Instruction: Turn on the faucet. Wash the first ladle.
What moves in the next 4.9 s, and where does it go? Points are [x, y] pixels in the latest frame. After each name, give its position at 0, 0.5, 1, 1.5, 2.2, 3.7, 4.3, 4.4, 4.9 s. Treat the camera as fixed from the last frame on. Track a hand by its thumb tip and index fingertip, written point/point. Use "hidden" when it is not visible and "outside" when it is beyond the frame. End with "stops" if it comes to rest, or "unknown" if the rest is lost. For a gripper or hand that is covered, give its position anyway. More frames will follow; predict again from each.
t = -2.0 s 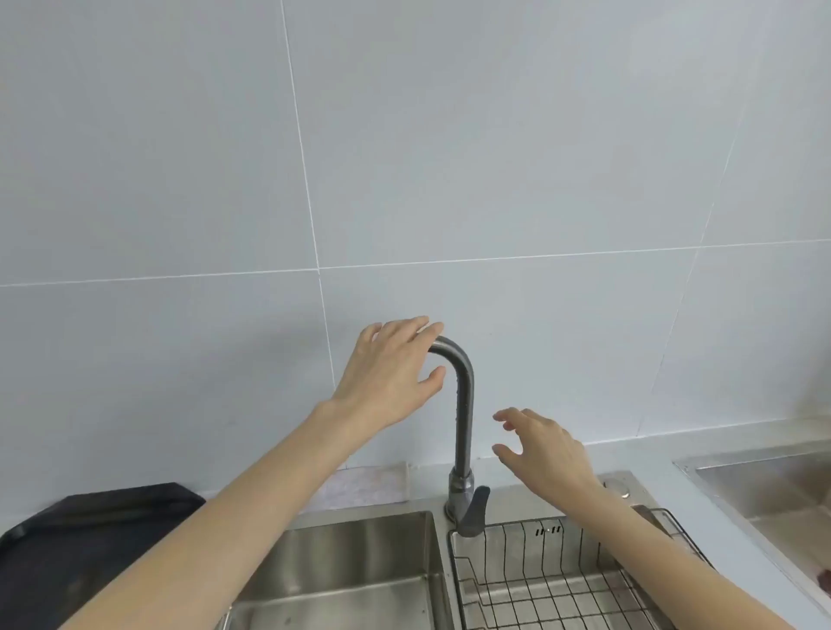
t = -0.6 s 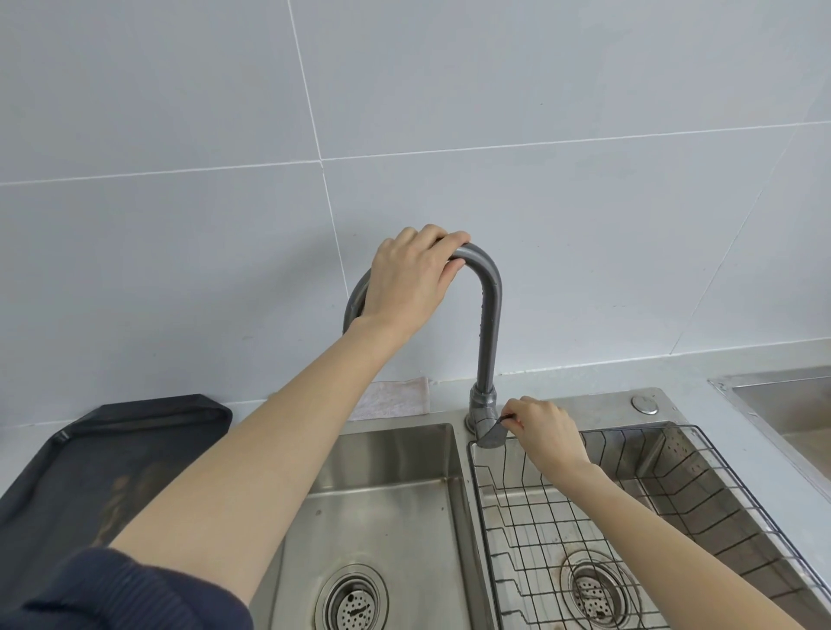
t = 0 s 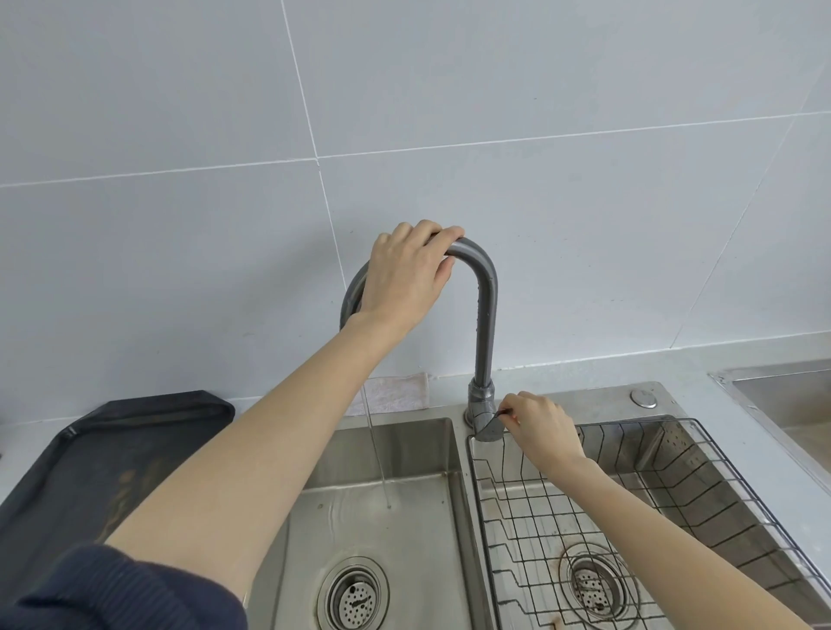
twisted metal ladle with fork end: hidden [82, 583] [82, 583] [82, 583] [82, 583] [103, 527] [190, 533] [226, 529] [332, 502]
left hand: [443, 251]/[453, 227] [421, 320]/[409, 246] [343, 424]/[310, 349] [232, 489]/[203, 421] [136, 527]/[128, 495] [133, 513]/[148, 507] [244, 484]/[258, 477] [272, 481]/[285, 472] [355, 460]/[363, 455]
right hand: [508, 406]/[504, 408] [486, 434]/[487, 379] [431, 473]/[435, 401] [320, 514]/[330, 444] [204, 524]/[212, 495] [145, 503]/[143, 510] [239, 465]/[241, 474] [266, 460]/[268, 469] [350, 436]/[351, 444]

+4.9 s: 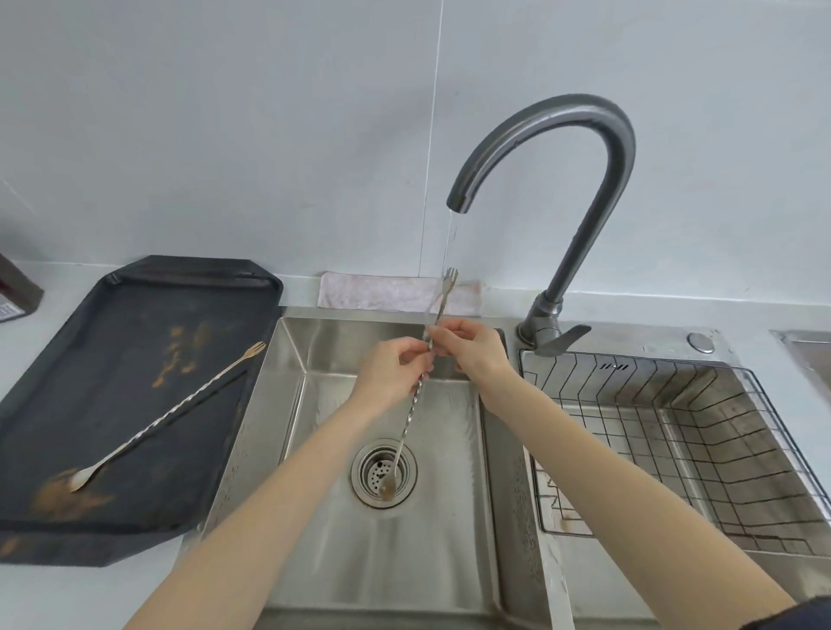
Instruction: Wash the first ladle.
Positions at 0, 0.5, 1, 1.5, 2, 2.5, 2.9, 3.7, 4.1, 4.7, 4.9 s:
twisted metal ladle with fork end: [419, 384] [425, 367] [420, 360] [438, 332] [445, 352] [439, 352] [428, 342] [444, 323] [441, 369] [450, 360] [451, 352]
left hand: [430, 351]/[435, 348] [436, 337]/[436, 338] [429, 329]/[435, 329] [447, 307]/[454, 307] [447, 332]/[462, 331] [439, 336]/[457, 337] [422, 313]/[438, 312] [411, 327]/[423, 337] [438, 292]/[446, 290] [450, 282]/[451, 286] [451, 274]/[460, 279]
right hand: [426, 327]/[431, 335] [434, 290]/[438, 291] [428, 293]/[428, 289] [440, 271]/[442, 261] [444, 252]/[448, 258] [437, 256]/[429, 255] [445, 328]/[433, 313] [440, 313]/[428, 320] [435, 325]/[426, 343] [435, 325]/[438, 350] [437, 327]/[439, 341]

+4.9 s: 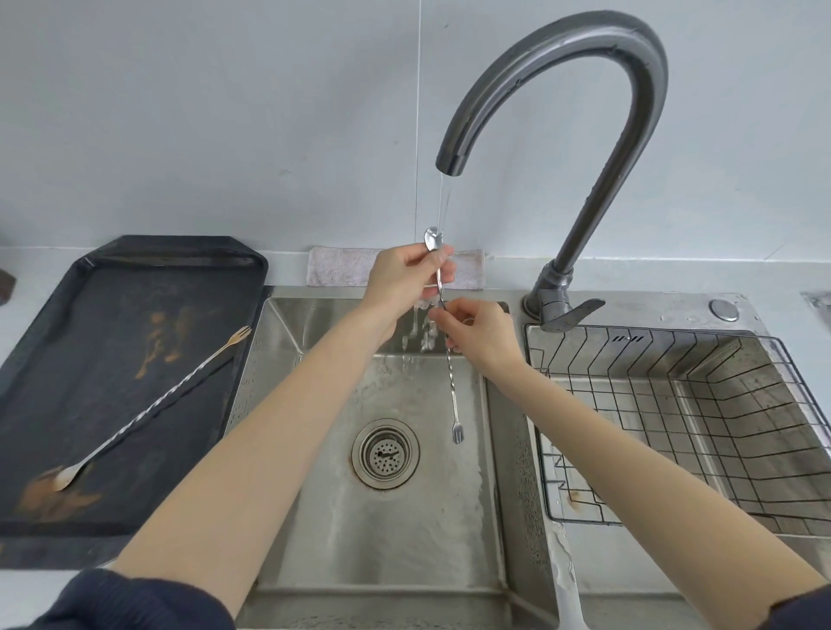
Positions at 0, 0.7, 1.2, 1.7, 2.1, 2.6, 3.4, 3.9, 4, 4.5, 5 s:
twisted metal ladle with fork end: [447, 338] [444, 309] [434, 285] [427, 281] [427, 268] [393, 307] [382, 434] [389, 455] [391, 456] [392, 447] [392, 447]
left hand: [445, 247]/[457, 252] [451, 242]/[467, 236] [439, 232]/[448, 231] [426, 250]/[446, 247] [428, 224]/[442, 221] [367, 257]/[378, 253] [343, 405]/[343, 407] [344, 438]/[352, 439] [343, 439]/[350, 442] [339, 445]/[336, 438] [244, 384]/[257, 370]
right hand: [433, 306]/[435, 323] [437, 302]/[429, 313] [428, 298]/[422, 305] [422, 290]/[417, 293] [422, 284]/[417, 282] [434, 347]/[429, 349] [430, 436]/[425, 440] [447, 442]/[432, 446] [447, 441]/[433, 443] [418, 446]/[412, 421] [332, 411]/[323, 383]

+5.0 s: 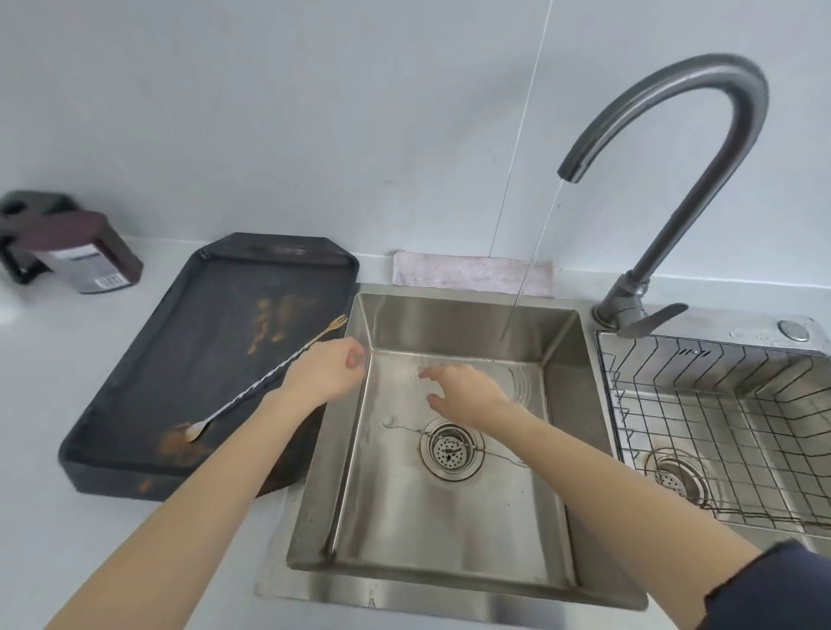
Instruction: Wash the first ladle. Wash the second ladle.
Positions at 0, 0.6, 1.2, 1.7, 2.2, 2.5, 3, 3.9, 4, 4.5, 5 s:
twisted metal ladle with fork end: [266, 378] [277, 373] [290, 370] [333, 349] [450, 357] [482, 351] [490, 338] [511, 332] [511, 334] [497, 322] [519, 319]
left hand: [357, 358]/[363, 349] [272, 366]/[274, 353] [283, 364]/[287, 364] [335, 341]/[343, 338] [450, 351]/[458, 351] [482, 344]/[492, 344] [500, 331]/[503, 332] [518, 317]/[538, 319] [521, 310]/[540, 312] [522, 293]/[539, 293] [539, 286]/[541, 291]
right hand: [430, 390]/[418, 367] [314, 360]/[308, 356] [295, 358]/[290, 355] [350, 329]/[346, 333] [484, 301]/[476, 305] [518, 273]/[513, 277] [525, 262]/[511, 261] [520, 263]/[509, 260] [516, 269]/[514, 259] [536, 306]/[512, 303] [513, 368]/[503, 376]

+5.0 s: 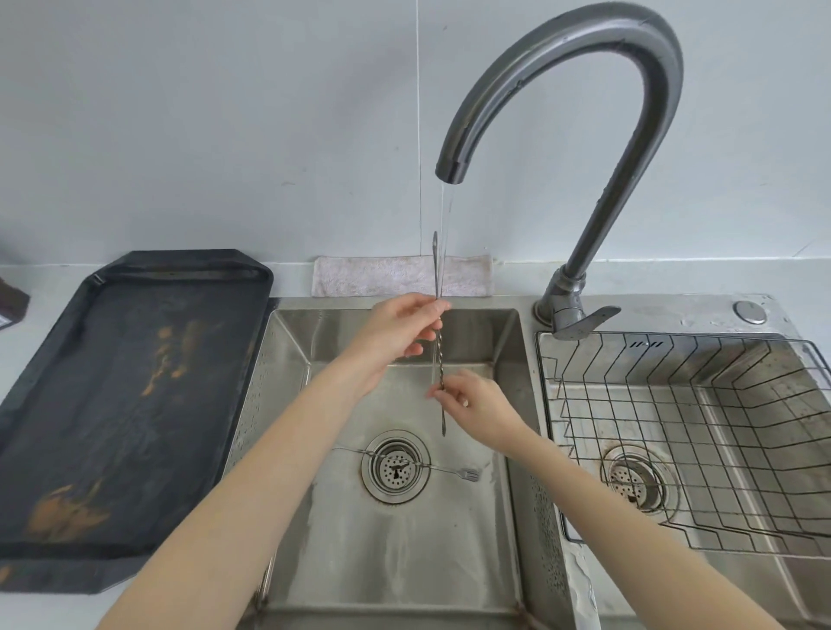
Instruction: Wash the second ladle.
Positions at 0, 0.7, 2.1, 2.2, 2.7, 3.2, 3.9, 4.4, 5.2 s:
twisted metal ladle with fork end: [439, 334] [450, 326] [445, 287] [440, 288] [419, 267] [383, 334] [389, 473] [390, 488] [402, 492]
left hand: [446, 302]/[453, 304] [448, 243]/[464, 250] [446, 227]/[464, 233] [445, 222]/[462, 231] [373, 208]/[386, 211] [300, 311]/[301, 311] [328, 470]/[336, 465] [324, 481]/[321, 478] [356, 461]/[357, 434]
right hand: [435, 390]/[427, 398] [447, 384]/[450, 388] [436, 329]/[442, 351] [432, 319]/[433, 341] [451, 304]/[447, 311] [451, 346]/[450, 347] [457, 472]/[457, 473] [464, 485]/[457, 484] [454, 475]/[455, 439]

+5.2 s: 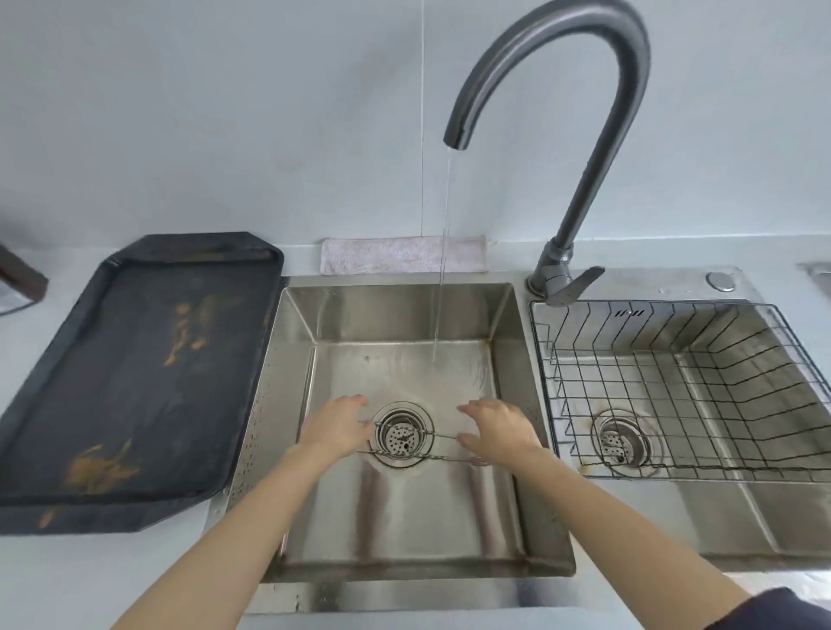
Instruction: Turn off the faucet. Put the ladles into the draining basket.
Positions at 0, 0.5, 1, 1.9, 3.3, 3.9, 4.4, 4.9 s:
left hand: [368, 419]/[367, 398] [473, 260]/[477, 243] [572, 68]/outside [564, 92]/[580, 17] [393, 288]/[391, 235] [372, 378]/[371, 352] [381, 422]/[384, 412] [380, 424]/[386, 418]
right hand: [458, 429]/[457, 400] [551, 334]/[546, 311] [600, 261]/[589, 250] [588, 259]/[578, 260] [464, 369]/[450, 355] [448, 406]/[440, 399] [437, 426]/[435, 424] [447, 431]/[438, 423]

